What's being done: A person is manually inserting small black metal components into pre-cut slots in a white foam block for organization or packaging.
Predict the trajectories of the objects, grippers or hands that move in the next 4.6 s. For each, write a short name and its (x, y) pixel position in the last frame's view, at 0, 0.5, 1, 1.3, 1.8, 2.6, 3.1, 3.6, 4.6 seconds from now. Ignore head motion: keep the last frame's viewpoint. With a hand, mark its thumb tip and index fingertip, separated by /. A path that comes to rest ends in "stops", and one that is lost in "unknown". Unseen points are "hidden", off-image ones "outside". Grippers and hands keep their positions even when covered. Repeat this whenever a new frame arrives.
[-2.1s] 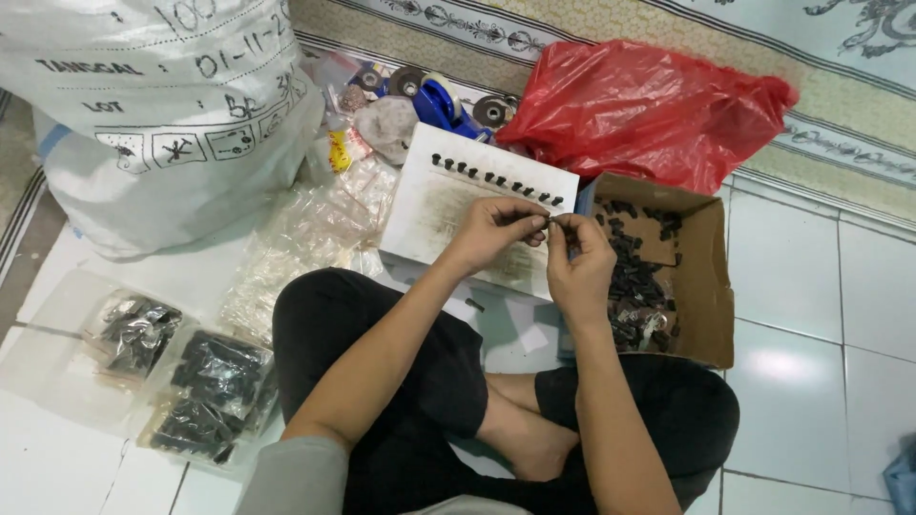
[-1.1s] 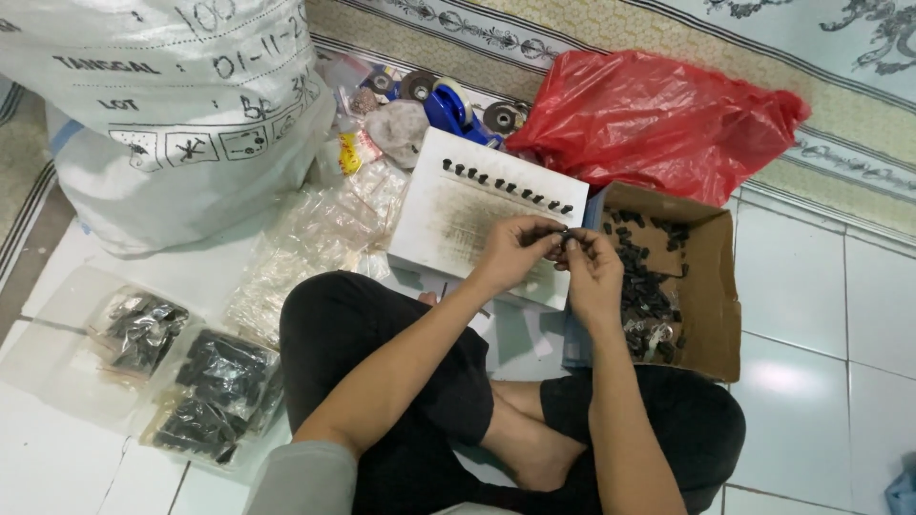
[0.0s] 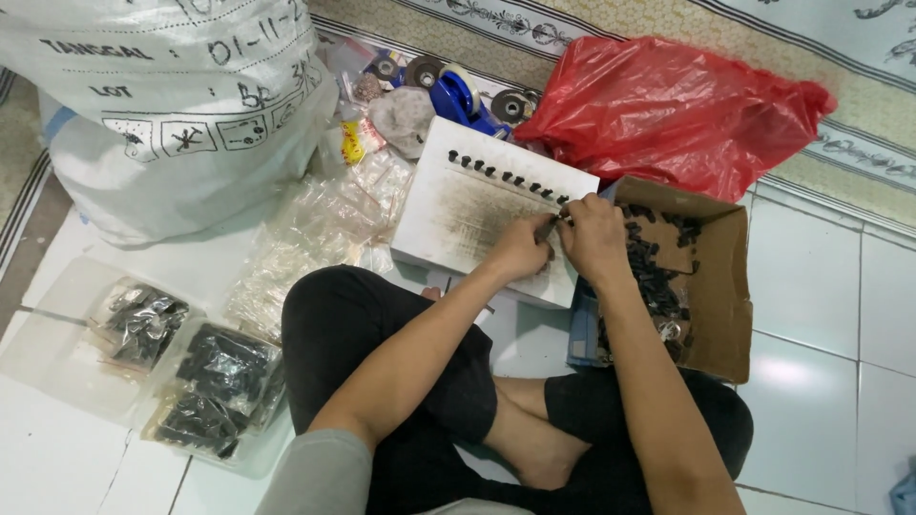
left hand: (544, 244)/(549, 218) (543, 245)/(548, 218) (592, 251)/(597, 239) (646, 275)/(649, 276) (628, 266)/(624, 276) (633, 277)/(629, 282) (647, 283)/(647, 288) (656, 283)/(657, 277) (575, 235)/(583, 224)
right hand: (561, 224)/(565, 219) (559, 229)/(565, 216) (658, 262)/(666, 252) (654, 296)/(655, 293) (651, 292)/(653, 277) (667, 295)/(660, 293) (659, 281)/(650, 288) (646, 279)/(640, 289) (684, 257)/(670, 259)

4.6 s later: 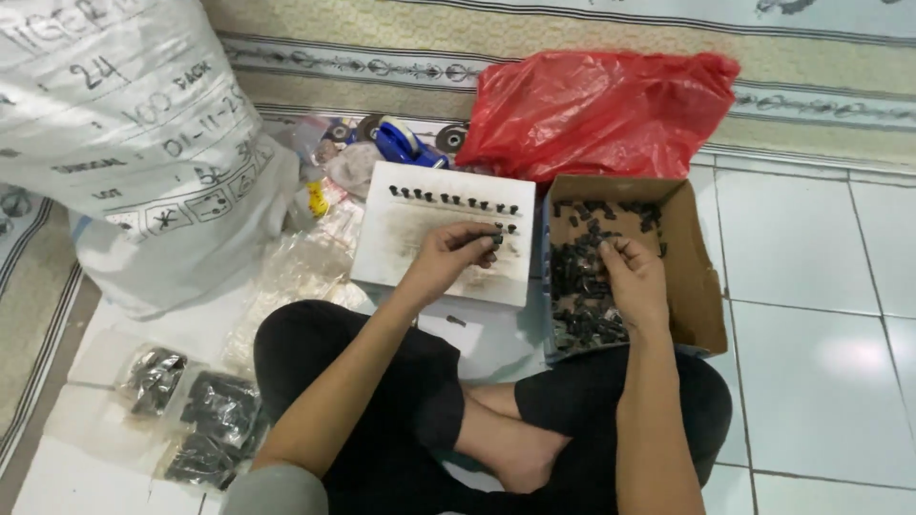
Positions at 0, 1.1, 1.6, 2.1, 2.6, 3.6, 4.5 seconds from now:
small black metal component: (497, 239) (471, 229) (474, 212) (486, 229) (483, 228) (463, 228) (463, 228)
left hand: (488, 243)/(496, 232) (450, 238)/(454, 227) (455, 219)/(458, 200) (461, 255)/(464, 227) (463, 259)/(465, 232) (588, 280)/(586, 285) (610, 277)/(616, 265)
right hand: (607, 243)/(598, 248) (455, 235)/(451, 240) (465, 218)/(465, 210) (482, 231)/(481, 227) (483, 231)/(481, 222) (610, 271)/(605, 275) (617, 279)/(615, 294)

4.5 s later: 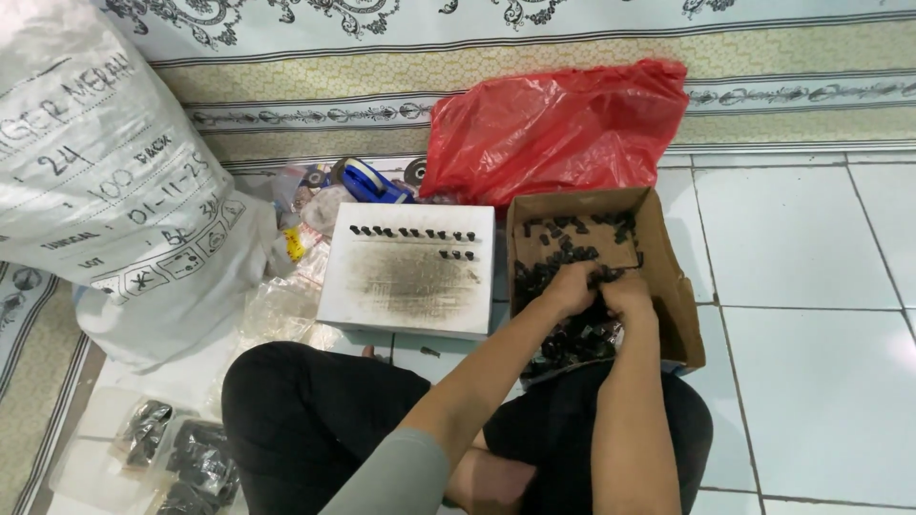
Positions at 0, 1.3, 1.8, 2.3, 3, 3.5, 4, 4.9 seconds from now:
left hand: (594, 287)/(601, 274) (590, 283)/(597, 282) (586, 293)/(595, 285) (602, 290)/(610, 275) (596, 290)/(600, 286) (594, 275)/(598, 282) (602, 270)/(599, 273) (414, 239)/(421, 228)
right hand: (607, 287)/(607, 303) (616, 295)/(617, 287) (624, 287)/(620, 298) (613, 281)/(611, 290) (618, 292)/(620, 300) (617, 296)/(630, 301) (635, 283)/(642, 293) (425, 237)/(424, 237)

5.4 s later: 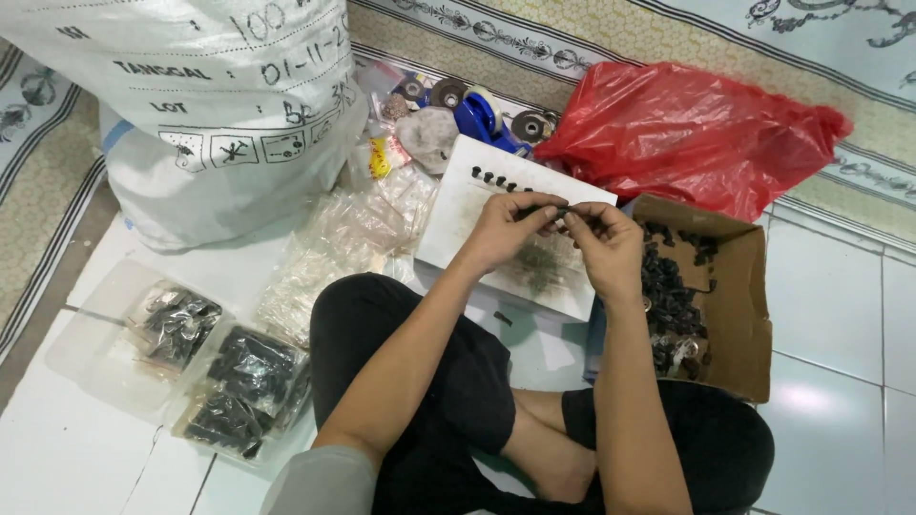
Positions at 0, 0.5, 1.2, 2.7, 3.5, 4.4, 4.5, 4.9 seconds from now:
small black metal component: (563, 210) (564, 208) (545, 218) (569, 236) stops
small black metal component: hidden hidden hidden hidden hidden (623, 247) (587, 240) (551, 219)
left hand: (552, 211)/(561, 202) (553, 211)/(560, 203) (529, 225)/(536, 213) (679, 294)/(671, 303) (686, 295)/(677, 290) (609, 252)/(612, 243) (571, 245)/(575, 234) (542, 226)/(547, 208)
right hand: (569, 219)/(572, 215) (565, 218)/(564, 219) (564, 223)/(562, 217) (667, 313)/(669, 293) (680, 304)/(670, 307) (691, 274)/(694, 277) (659, 264)/(659, 261) (575, 229)/(572, 230)

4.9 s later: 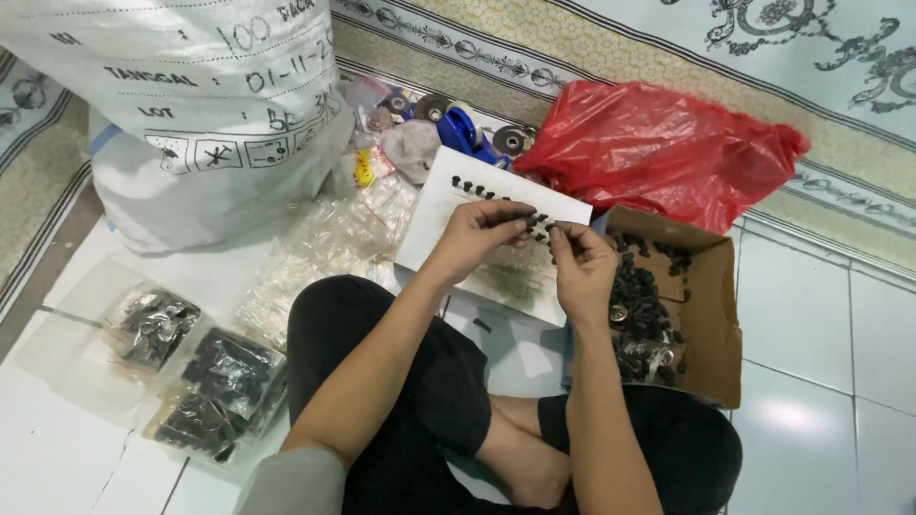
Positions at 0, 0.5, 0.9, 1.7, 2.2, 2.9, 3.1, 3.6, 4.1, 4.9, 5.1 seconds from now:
small black metal component: (531, 217) (531, 219) (542, 224) (527, 218) (516, 228) (526, 237) stops
left hand: (523, 226)/(528, 209) (523, 223)/(530, 209) (536, 232)/(542, 217) (494, 244)/(497, 214) (499, 268)/(508, 237) (551, 267)/(559, 252) (662, 325)/(668, 315) (662, 314)/(656, 322) (668, 315)/(665, 322) (656, 301)/(658, 302) (581, 270)/(586, 265)
right hand: (555, 230)/(552, 231) (539, 227)/(535, 226) (552, 225)/(547, 227) (535, 225)/(537, 217) (525, 233)/(526, 227) (657, 268)/(666, 267) (670, 323)/(692, 316) (657, 328)/(657, 327) (670, 323)/(666, 337) (668, 316)/(677, 319) (677, 303)/(682, 304)

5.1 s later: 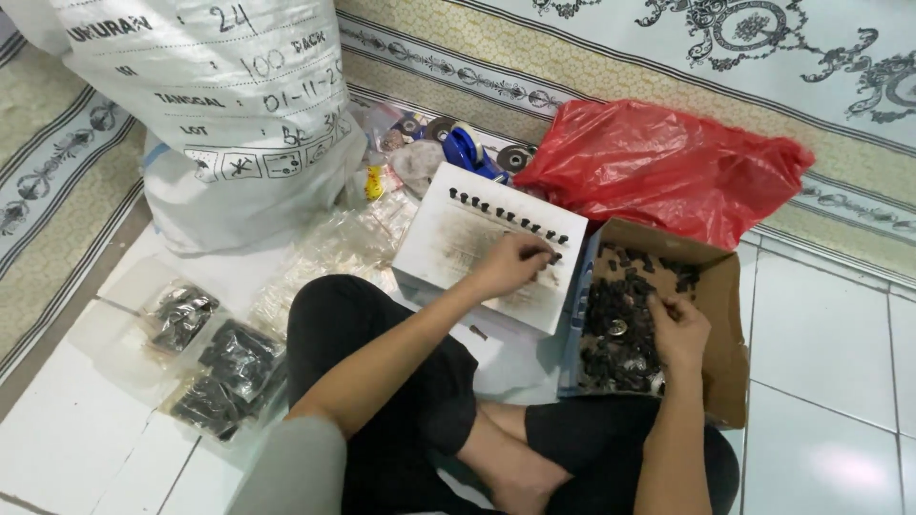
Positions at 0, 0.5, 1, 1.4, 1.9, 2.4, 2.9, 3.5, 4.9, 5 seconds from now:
small black metal component: (552, 256) (480, 206) (475, 207) (474, 205) (470, 197) (490, 229) (482, 228) stops
left hand: (547, 259)/(553, 255) (470, 209)/(480, 201) (465, 208)/(472, 199) (468, 209)/(475, 201) (467, 201)/(472, 193) (467, 261)/(474, 230) (471, 256)/(475, 232) (514, 260)/(522, 239) (630, 308)/(621, 318) (632, 309)/(622, 316)
right hand: (654, 298)/(661, 299) (504, 218)/(502, 216) (482, 212)/(484, 212) (478, 211)/(481, 207) (469, 208)/(472, 197) (497, 235)/(498, 231) (491, 235)/(491, 229) (594, 256)/(601, 247) (631, 319)/(630, 335) (636, 327)/(634, 337)

